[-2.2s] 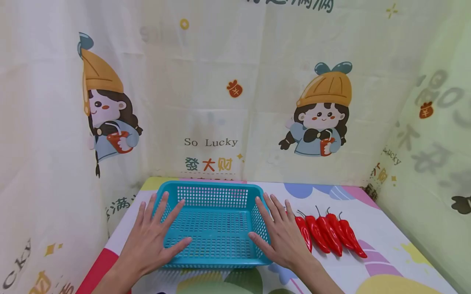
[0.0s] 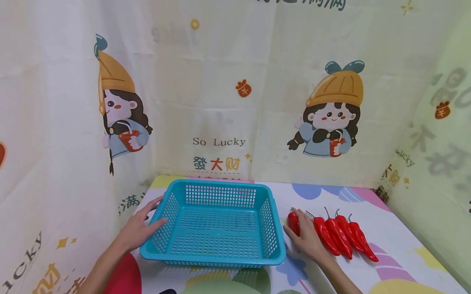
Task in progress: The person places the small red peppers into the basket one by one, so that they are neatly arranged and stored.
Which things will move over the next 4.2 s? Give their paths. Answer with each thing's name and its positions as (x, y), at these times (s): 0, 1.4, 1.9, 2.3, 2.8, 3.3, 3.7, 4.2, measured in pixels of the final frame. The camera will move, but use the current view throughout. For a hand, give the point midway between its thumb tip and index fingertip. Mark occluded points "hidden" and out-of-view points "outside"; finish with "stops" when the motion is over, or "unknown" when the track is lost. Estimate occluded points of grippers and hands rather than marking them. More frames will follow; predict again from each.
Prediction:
small red pepper: (294, 225) (292, 225) (293, 220) (297, 213) (294, 205) (287, 201) (273, 199) (258, 200)
right hand: (289, 222) (287, 228) (291, 222) (295, 213) (293, 205) (283, 203) (270, 202) (255, 202)

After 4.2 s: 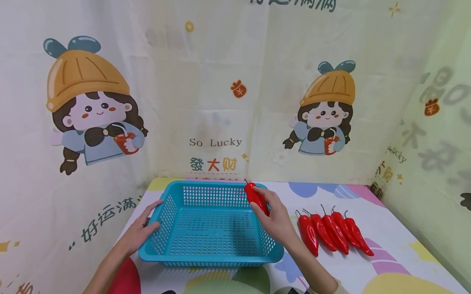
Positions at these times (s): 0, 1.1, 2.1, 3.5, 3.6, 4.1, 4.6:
small red pepper: (256, 198) (240, 200) (212, 204) (195, 210) (196, 211) (199, 216) (192, 236)
right hand: (252, 200) (234, 203) (204, 206) (188, 206) (190, 206) (193, 211) (191, 214)

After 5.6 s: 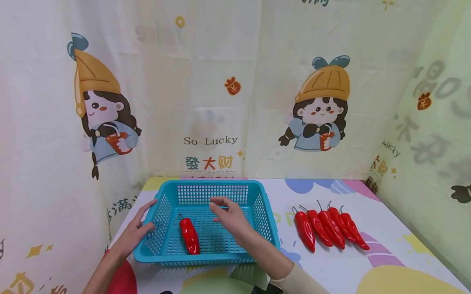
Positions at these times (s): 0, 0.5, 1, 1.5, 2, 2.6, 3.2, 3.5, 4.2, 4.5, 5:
small red pepper: (305, 231) (305, 231) (305, 231) (305, 231) (305, 231) (305, 231) (305, 231) (305, 231) (305, 231) (299, 222) (296, 221)
right hand: (209, 205) (222, 201) (239, 206) (256, 209) (276, 208) (291, 210) (302, 213) (303, 216) (300, 221) (297, 223) (294, 225)

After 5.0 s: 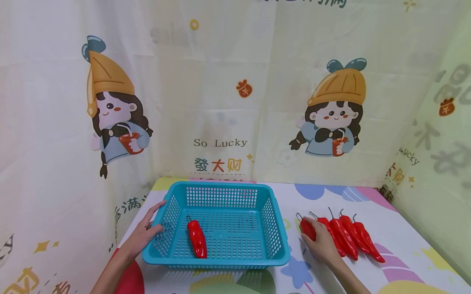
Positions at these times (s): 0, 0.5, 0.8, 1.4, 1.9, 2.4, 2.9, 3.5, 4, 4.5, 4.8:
small red pepper: (308, 229) (309, 228) (309, 226) (307, 217) (302, 207) (290, 203) (276, 198) (263, 196) (252, 195) (240, 194) (232, 196)
right hand: (304, 232) (305, 229) (305, 225) (302, 215) (297, 205) (284, 199) (270, 194) (258, 193) (247, 192) (233, 192) (225, 194)

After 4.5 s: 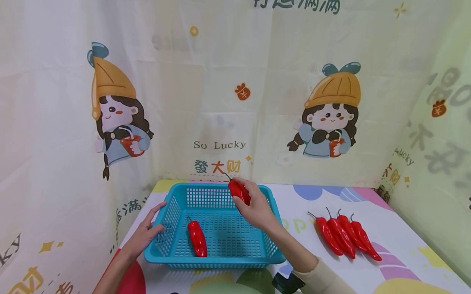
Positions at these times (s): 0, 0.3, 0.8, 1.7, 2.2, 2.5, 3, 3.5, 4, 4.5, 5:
small red pepper: (197, 238) (197, 238) (197, 238) (197, 238) (197, 238) (197, 238) (189, 240) stops
small red pepper: (239, 193) (232, 195) (225, 204) (220, 223) (217, 234) (212, 237) (206, 239) (201, 238) stops
right hand: (233, 192) (225, 194) (217, 200) (215, 214) (215, 225) (215, 227) (210, 234) (208, 235) (210, 226) (215, 218) (227, 212)

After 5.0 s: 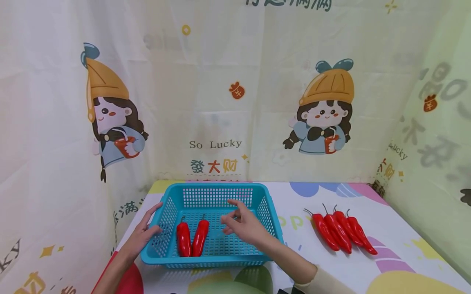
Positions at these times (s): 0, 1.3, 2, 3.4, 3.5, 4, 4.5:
right hand: (223, 211) (260, 199) (285, 199) (317, 214) (318, 214) (321, 218) (318, 224)

